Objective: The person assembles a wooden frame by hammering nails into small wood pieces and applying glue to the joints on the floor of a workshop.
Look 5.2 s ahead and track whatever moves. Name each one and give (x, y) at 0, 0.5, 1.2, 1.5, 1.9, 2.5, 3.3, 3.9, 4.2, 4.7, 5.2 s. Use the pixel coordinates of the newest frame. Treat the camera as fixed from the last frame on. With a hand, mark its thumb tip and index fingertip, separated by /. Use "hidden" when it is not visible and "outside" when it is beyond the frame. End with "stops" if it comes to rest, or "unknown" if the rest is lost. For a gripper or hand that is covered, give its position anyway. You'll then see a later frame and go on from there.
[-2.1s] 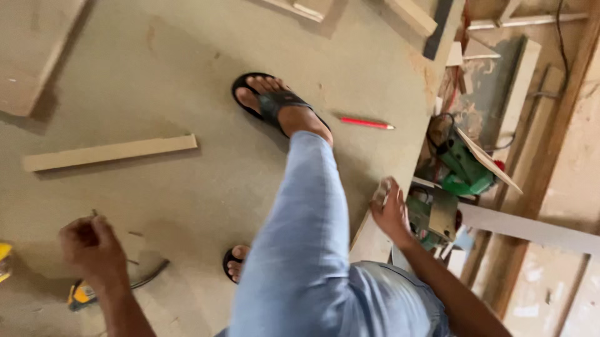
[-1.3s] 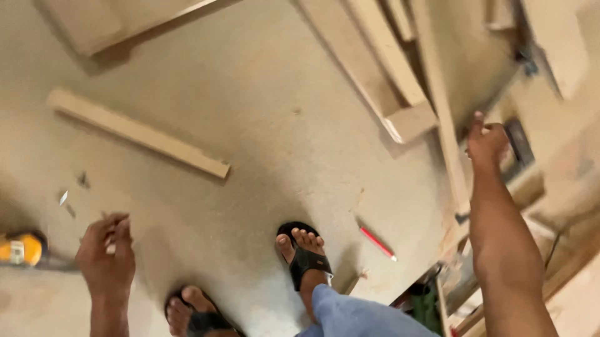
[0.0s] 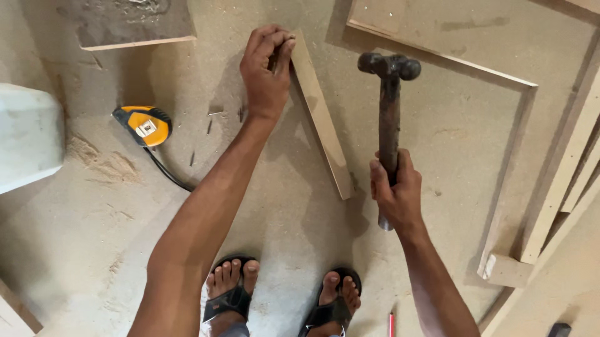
ball-peen hammer: (389, 122) (355, 87) (335, 75) (376, 63) (342, 58) (490, 84) (361, 111) (349, 128) (353, 132) (378, 142) (382, 144)
small steel nail: (292, 36) (297, 36) (294, 37) (296, 49) stops
small steel nail: hidden hidden hidden hidden hidden hidden hidden hidden hidden (325, 145) (330, 133)
left hand: (292, 42)/(291, 36) (296, 44)/(289, 36) (292, 42)/(291, 34) (318, 63)/(272, 13) stops
right hand: (376, 160)/(378, 158) (358, 132)/(371, 125) (342, 117)/(357, 112) (357, 136)/(377, 122) (351, 125)/(369, 116) (375, 134)/(382, 132) (353, 142)/(362, 145) (339, 148)/(344, 158) (342, 146)/(347, 158) (366, 156)/(366, 167) (371, 153)/(371, 163)

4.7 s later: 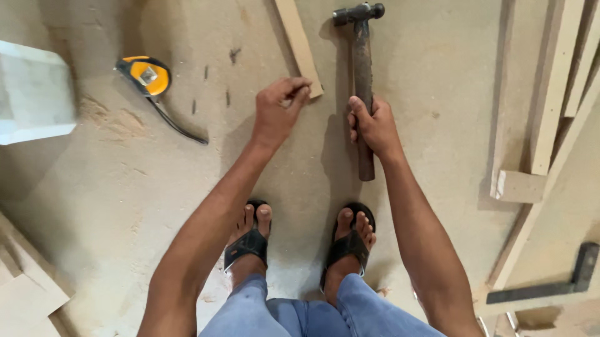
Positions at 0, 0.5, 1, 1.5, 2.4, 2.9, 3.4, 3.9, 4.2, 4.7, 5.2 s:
ball-peen hammer: (363, 80) (367, 82) (367, 82) (366, 99) (355, 99) (341, 114) (339, 112) (356, 88) (345, 81) stops
short narrow wood strip: (296, 37) (296, 37) (296, 37) (296, 37) (296, 37) (296, 37) (296, 37) (290, 51) (304, 72) stops
small steel nail: (307, 87) (311, 77) (313, 76) (314, 78) (310, 78) (316, 150) stops
left hand: (308, 89)/(308, 80) (314, 79)/(313, 74) (315, 77)/(313, 72) (314, 80)/(311, 74) (309, 85)/(305, 78) (279, 95)/(296, 69) (278, 87)/(294, 64) (293, 131)/(305, 119) (203, 113)/(207, 96) (69, 69)/(64, 56) (193, 79)/(187, 67)
right hand: (351, 97)/(353, 109) (355, 92)/(357, 103) (356, 91)/(358, 103) (368, 148)/(381, 136) (361, 148)/(374, 140) (350, 150)/(362, 146) (349, 144)/(360, 141) (345, 108)/(352, 115) (334, 95)/(340, 108) stops

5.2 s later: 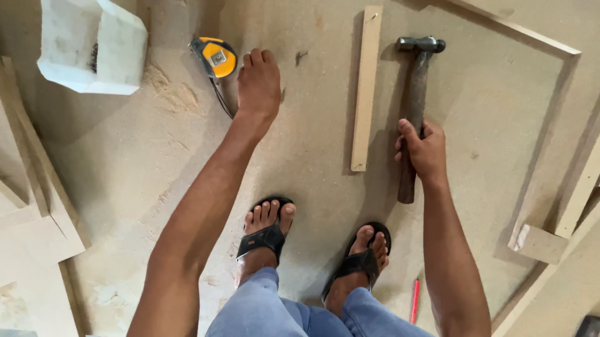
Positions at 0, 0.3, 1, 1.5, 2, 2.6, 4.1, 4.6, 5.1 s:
ball-peen hammer: (415, 108) (415, 109) (424, 108) (428, 106) (428, 106) (422, 105) (398, 110) (413, 111) (410, 111)
small steel nail: hidden hidden hidden (387, 63) (389, 65) (383, 69) (377, 56) stops
left hand: (264, 73)/(264, 61) (268, 73)/(269, 63) (320, 91)/(326, 80) (378, 68)/(376, 67) (381, 70)/(381, 65) (377, 75)/(375, 67) (381, 86)/(364, 44) (317, 85)/(306, 63) (299, 64)/(293, 61)
right hand: (401, 121)/(401, 132) (402, 121)/(403, 134) (409, 119)/(410, 132) (413, 122)/(414, 134) (414, 120)/(414, 133) (417, 146)/(431, 134) (392, 149)/(402, 150) (398, 125)/(399, 136) (395, 124)/(396, 134)

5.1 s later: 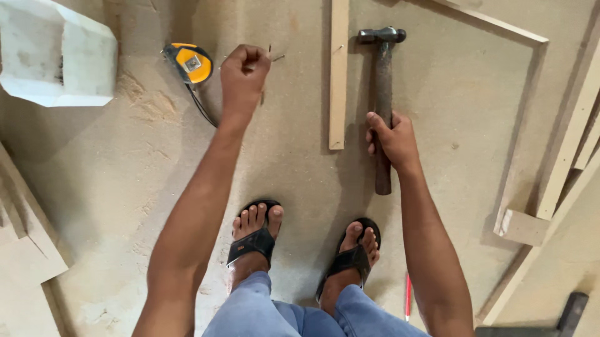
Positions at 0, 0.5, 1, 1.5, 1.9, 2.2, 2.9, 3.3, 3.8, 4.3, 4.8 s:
small steel nail: (269, 51) (309, 75) (334, 102) (321, 114) (312, 109) (304, 97) hidden hidden (296, 107) (296, 107) hidden
small steel nail: (278, 58) (278, 58) (278, 58) (278, 58) (278, 58) (278, 58) (330, 74) (330, 74) (296, 112) (296, 112) hidden
left hand: (270, 56)/(264, 53) (301, 75)/(309, 69) (331, 105)/(334, 98) (319, 119)/(322, 112) (313, 112)/(310, 109) (304, 104)/(301, 97) (328, 78)/(328, 74) (330, 79)/(325, 75) (207, 17)/(190, 4) unknown

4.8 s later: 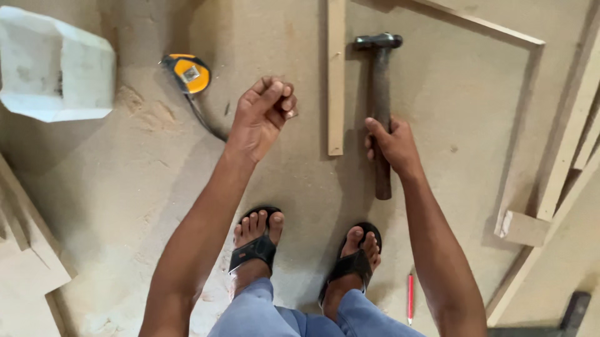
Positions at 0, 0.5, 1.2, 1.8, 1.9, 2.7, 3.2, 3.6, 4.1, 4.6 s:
ball-peen hammer: (382, 106) (396, 96) (396, 91) (380, 115) (387, 110) (388, 114) (399, 119) (447, 103) (390, 95) (421, 106)
short narrow wood strip: (336, 73) (336, 73) (336, 73) (336, 73) (336, 73) (336, 73) (336, 73) (336, 73) (334, 68) (341, 88)
small steel nail: (336, 149) (336, 149) (336, 149) (336, 149) (336, 149) (336, 149) (336, 149) (336, 149) (336, 141) (314, 161)
small steel nail: (282, 86) (377, 80) (377, 73) (362, 73) (364, 74) (347, 94) stops
left hand: (275, 86)/(278, 83) (339, 86)/(336, 82) (343, 88)/(341, 81) (340, 92)/(339, 83) (340, 91)/(339, 84) (350, 107)/(326, 64) (350, 106)/(328, 61) (352, 106)/(321, 59) (348, 104)/(333, 78) (328, 102)/(331, 104)
right hand: (368, 119)/(370, 129) (372, 112)/(374, 123) (377, 109)/(377, 119) (383, 159)/(396, 146) (386, 159)/(400, 147) (381, 164)/(398, 153) (376, 151)/(386, 148) (408, 154)/(422, 147) (385, 135)/(397, 133) (408, 136)/(430, 122)

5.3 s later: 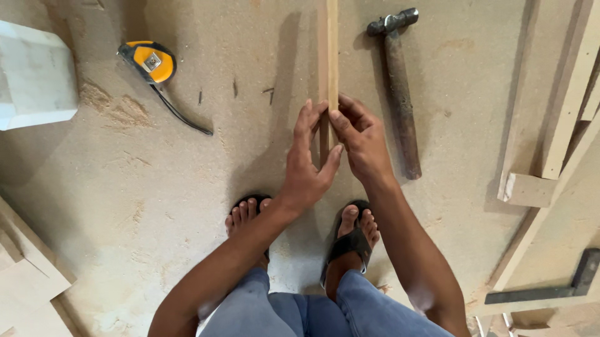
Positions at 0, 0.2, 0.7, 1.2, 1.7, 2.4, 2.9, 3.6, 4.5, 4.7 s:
short narrow wood strip: (329, 75) (340, 76) (318, 68) (299, 118) (299, 118) (308, 72) (300, 64) (171, 179) (222, 147) (222, 152)
small steel nail: (305, 53) (307, 56) (314, 63) (314, 63) (314, 63) (314, 63) hidden hidden hidden hidden
left hand: (338, 147)/(306, 100) (335, 150)/(309, 101) (237, 62)/(215, 42) outside (213, 36)/(218, 13) (354, 87)/(316, 47) (342, 83)/(319, 39) (219, 131)/(232, 116) (251, 101)/(264, 99) (255, 103)/(267, 101)
right hand: (334, 113)/(332, 96) (339, 117)/(342, 91) (329, 118)/(344, 86) (251, 12)/outside (187, 19)/outside outside outside (213, 19)/outside (269, 65)/(245, 21) (266, 62)/(244, 15)

